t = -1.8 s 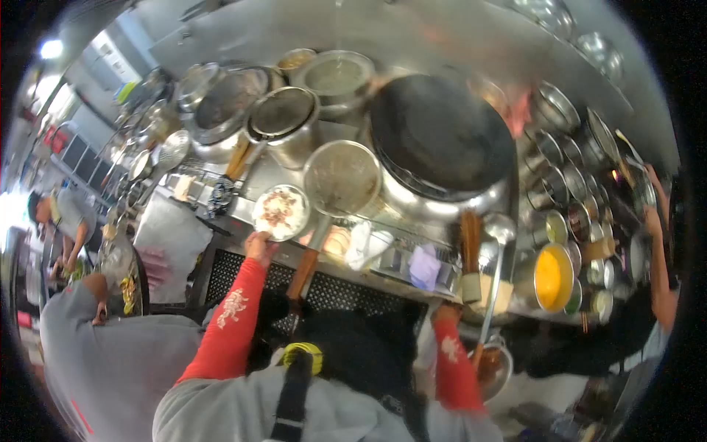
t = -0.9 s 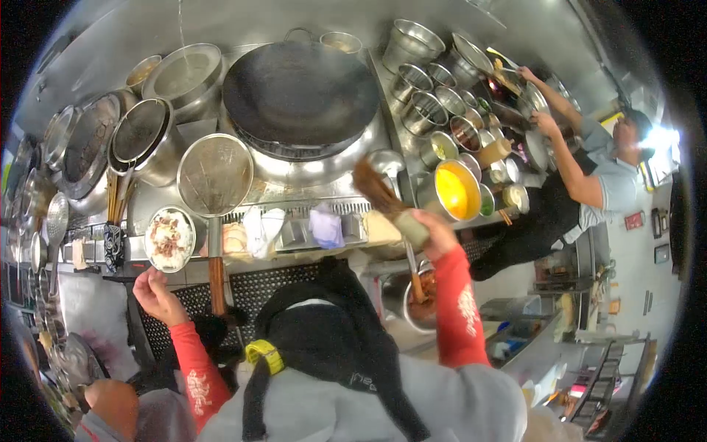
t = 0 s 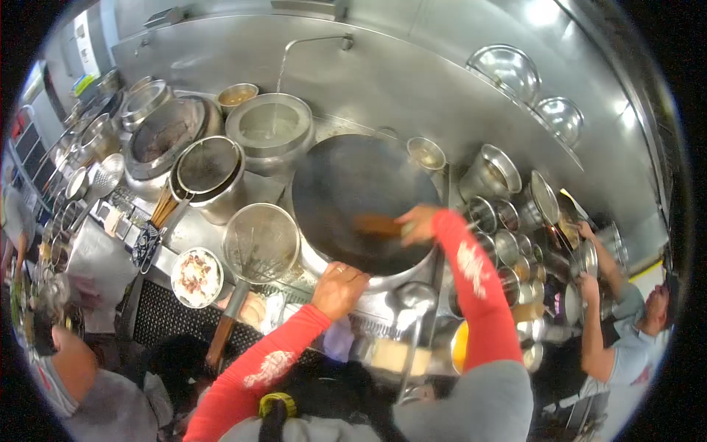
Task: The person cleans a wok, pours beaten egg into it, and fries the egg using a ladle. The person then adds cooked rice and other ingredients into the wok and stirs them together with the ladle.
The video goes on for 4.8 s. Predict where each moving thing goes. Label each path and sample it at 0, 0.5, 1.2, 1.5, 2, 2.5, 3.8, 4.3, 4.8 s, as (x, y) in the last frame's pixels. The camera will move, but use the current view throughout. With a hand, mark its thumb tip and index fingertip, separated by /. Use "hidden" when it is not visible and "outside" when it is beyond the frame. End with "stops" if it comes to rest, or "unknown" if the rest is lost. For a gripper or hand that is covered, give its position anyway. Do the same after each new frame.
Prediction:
bamboo wok brush: (387, 227) (468, 192) (399, 334) (401, 330) stops
long steel ladle with wooden handle: (413, 340) (413, 340) (413, 340) (413, 340) (413, 340) (413, 340) (536, 207) (521, 191) (510, 240)
left hand: (364, 284)/(366, 279) (365, 288)/(369, 282) (324, 375)/(326, 368) (313, 359)/(311, 355) (320, 375)/(316, 373) (326, 368)/(317, 371) (280, 372)/(274, 368) (271, 381)/(265, 380) (260, 371)/(259, 367)
right hand: (407, 243)/(400, 221) (459, 223)/(472, 207) (400, 355)/(410, 342) (403, 350)/(412, 338) (390, 363)/(403, 354) (328, 381)/(332, 383) (528, 239)/(529, 229) (529, 198)/(527, 197) (530, 270)/(522, 268)

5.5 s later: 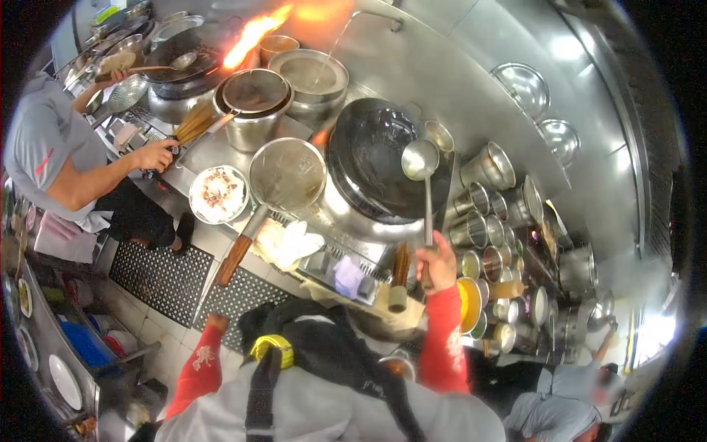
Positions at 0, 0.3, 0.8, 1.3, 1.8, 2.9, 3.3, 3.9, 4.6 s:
long steel ladle with wooden handle: (428, 210) (456, 207) (532, 194) (534, 198) (525, 222) (528, 197) (538, 195) (461, 178) (439, 268)
left hand: (226, 318)/(225, 320) (244, 320)/(243, 322) (244, 335)/(238, 334) (246, 341)/(242, 344) (229, 317)/(224, 315) (225, 335)/(223, 336) (238, 356)/(236, 357) (221, 310)/(218, 311) (221, 310)/(219, 311)
right hand: (423, 250)/(434, 232) (443, 260)/(451, 240) (519, 211)/(520, 204) (530, 203)/(528, 203) (530, 242)/(524, 239) (533, 210)/(529, 210) (526, 202)/(525, 201) (460, 206)/(463, 192) (413, 309)/(428, 287)

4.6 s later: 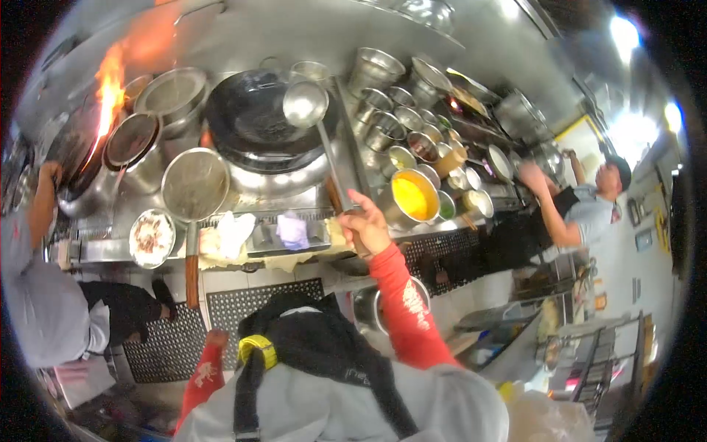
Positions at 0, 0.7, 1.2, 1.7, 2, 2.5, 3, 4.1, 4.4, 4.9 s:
long steel ladle with wooden handle: (331, 166) (462, 239) (455, 236) (453, 243) (447, 246) (444, 245) (440, 245) stops
left hand: (223, 335)/(223, 337) (380, 259)/(380, 261) (399, 203)/(393, 204) (401, 207)/(397, 206) (402, 208)/(398, 209) (396, 210)/(392, 210) stops
right hand: (347, 219)/(352, 193) (480, 302)/(481, 277) (482, 296)/(479, 274) (468, 309)/(472, 283) (461, 305)/(463, 279) (454, 311)/(458, 286) (446, 308)/(452, 281) (441, 310)/(445, 286) (441, 307)/(446, 282) (439, 299)/(445, 276)

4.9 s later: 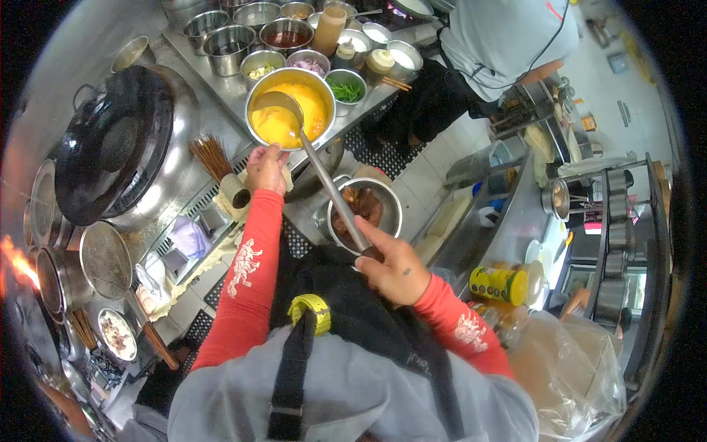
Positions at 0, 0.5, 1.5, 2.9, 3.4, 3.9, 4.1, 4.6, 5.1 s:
long steel ladle with wooden handle: (324, 176) (340, 178) (378, 201) (93, 210) (104, 187) (43, 186) (91, 206) (117, 187) (113, 178)
pale yellow cloth: (208, 257) (208, 257) (214, 259) (212, 272) (214, 265) stops
left hand: (275, 145)/(272, 148) (278, 135)/(273, 138) (211, 266)/(206, 267) (216, 286)/(218, 289) (235, 344)/(237, 345) (233, 327)/(238, 328) (219, 319)/(221, 319) (261, 348)/(265, 348) (259, 339)/(261, 342)
right hand: (364, 264)/(361, 219) (387, 222)/(371, 195) (446, 206)/(414, 193) (137, 164)/(124, 201) (110, 195)/(114, 175) (81, 224)/(67, 174) (132, 237)/(115, 197) (147, 215)/(139, 179) (142, 206)/(131, 175)

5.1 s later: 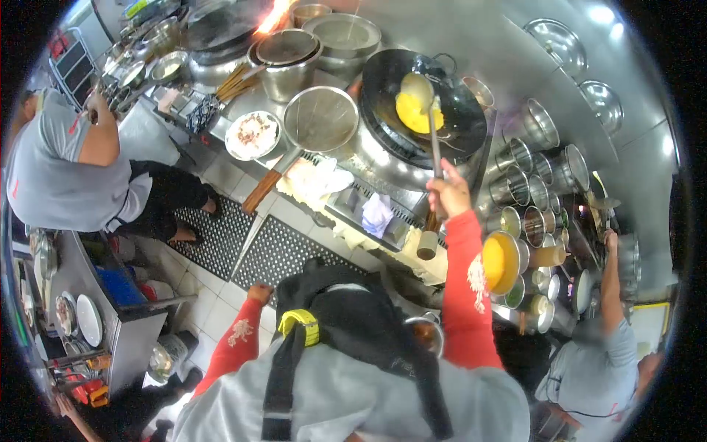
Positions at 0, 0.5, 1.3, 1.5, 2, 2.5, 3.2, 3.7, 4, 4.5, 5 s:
long steel ladle with wooden handle: (434, 141) (435, 147) (467, 172) (444, 164) (456, 158) (462, 142) (443, 156) (445, 160) (445, 160) (445, 160) (461, 155)
left hand: (272, 288)/(269, 290) (269, 303)/(265, 305) (278, 286)/(277, 288) (275, 298)/(274, 295) (277, 288)/(272, 287) (277, 287)/(275, 289) (275, 299)/(276, 301) (275, 298)/(269, 299) (256, 284)/(251, 285) (241, 267)/(240, 268) (284, 259)/(280, 258)
right hand: (432, 182)/(443, 161) (447, 201)/(454, 176) (467, 217)/(478, 199) (464, 213)/(469, 192) (471, 211)/(477, 189) (470, 190)/(475, 167) (471, 202)/(471, 201) (382, 270)/(381, 267) (364, 249)/(368, 246) (351, 248)/(355, 241) (466, 204)/(467, 192)

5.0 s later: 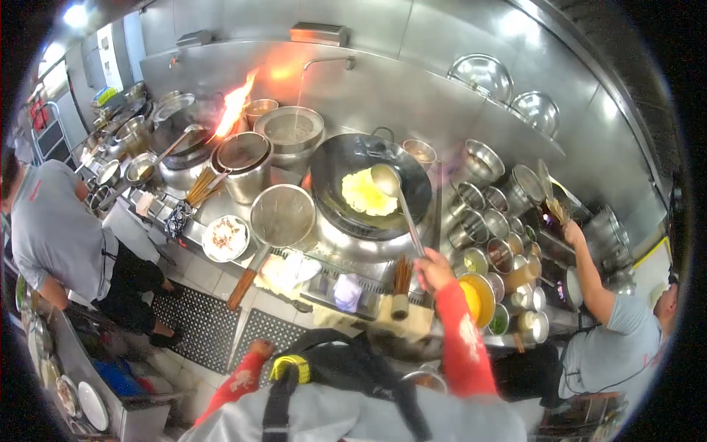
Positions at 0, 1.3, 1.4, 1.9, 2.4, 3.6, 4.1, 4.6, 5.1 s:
long steel ladle with wooden handle: (409, 221) (399, 208) (383, 215) (383, 224) (390, 217) (382, 225) (391, 211) (383, 223) (384, 256)
left hand: (274, 346)/(270, 346) (274, 349)/(270, 351) (275, 359)/(269, 356) (270, 350)/(265, 350) (271, 355)/(266, 354) (268, 351)/(267, 354) (265, 357)/(261, 354) (269, 362)/(263, 360) (241, 365)/(243, 368)
right hand: (419, 263)/(418, 253) (396, 248)/(398, 242) (392, 256)/(392, 250) (398, 277)/(394, 263) (405, 238)/(399, 238) (400, 271)/(396, 259) (397, 248)/(395, 246) (392, 266)/(401, 249) (365, 316)/(372, 294)

